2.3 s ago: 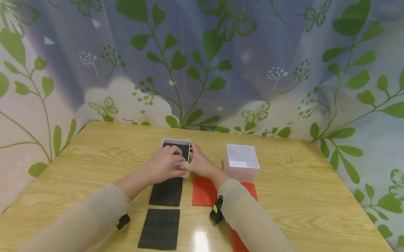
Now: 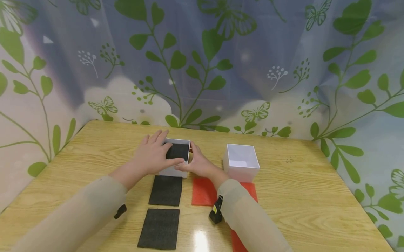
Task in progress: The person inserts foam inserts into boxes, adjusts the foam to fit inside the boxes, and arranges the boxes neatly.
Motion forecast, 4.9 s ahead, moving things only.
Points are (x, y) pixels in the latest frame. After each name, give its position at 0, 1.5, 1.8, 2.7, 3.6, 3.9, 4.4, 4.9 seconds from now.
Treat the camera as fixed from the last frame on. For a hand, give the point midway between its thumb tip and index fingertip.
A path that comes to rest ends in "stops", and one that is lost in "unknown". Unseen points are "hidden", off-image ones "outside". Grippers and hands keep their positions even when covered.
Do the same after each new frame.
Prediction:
left hand: (178, 151) (174, 143) (179, 144) (184, 155) (173, 180) (171, 202) (170, 229) (167, 233)

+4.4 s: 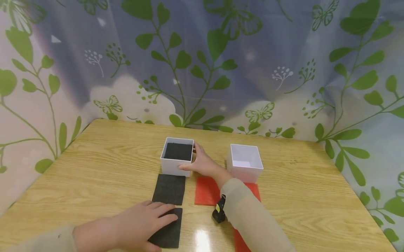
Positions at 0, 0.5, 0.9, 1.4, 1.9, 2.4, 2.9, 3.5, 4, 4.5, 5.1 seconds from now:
black square foam insert: (163, 227) (163, 226) (163, 226) (163, 229) (166, 204) (167, 182) (170, 172) (169, 159) (170, 152) (173, 149) (177, 148)
left hand: (174, 227) (171, 231) (172, 229) (174, 226) (174, 202) (174, 181) (176, 173) (174, 160) (175, 154) (178, 151) (182, 149)

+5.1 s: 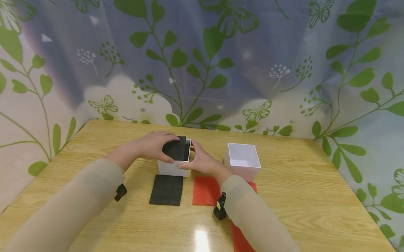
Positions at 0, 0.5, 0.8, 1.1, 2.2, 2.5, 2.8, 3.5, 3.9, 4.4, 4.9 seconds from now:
left hand: (179, 149) (181, 149) (182, 150) (182, 150) (174, 139) (163, 141) (164, 141) (170, 143) (172, 142) (187, 146) (188, 148)

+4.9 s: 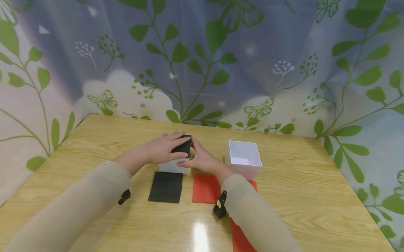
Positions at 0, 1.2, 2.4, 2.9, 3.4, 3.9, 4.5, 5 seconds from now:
left hand: (189, 145) (189, 146) (182, 145) (182, 145) (185, 143) (191, 142) (189, 143) (172, 137)

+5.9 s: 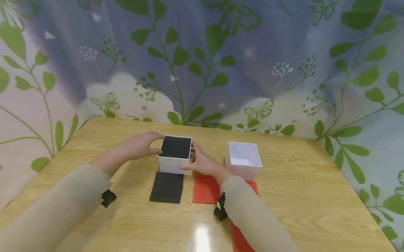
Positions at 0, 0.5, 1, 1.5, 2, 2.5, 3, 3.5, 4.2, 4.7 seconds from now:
left hand: (166, 143) (170, 144) (169, 144) (169, 144) (188, 151) (189, 147) (189, 148) (191, 152) (193, 153) unknown

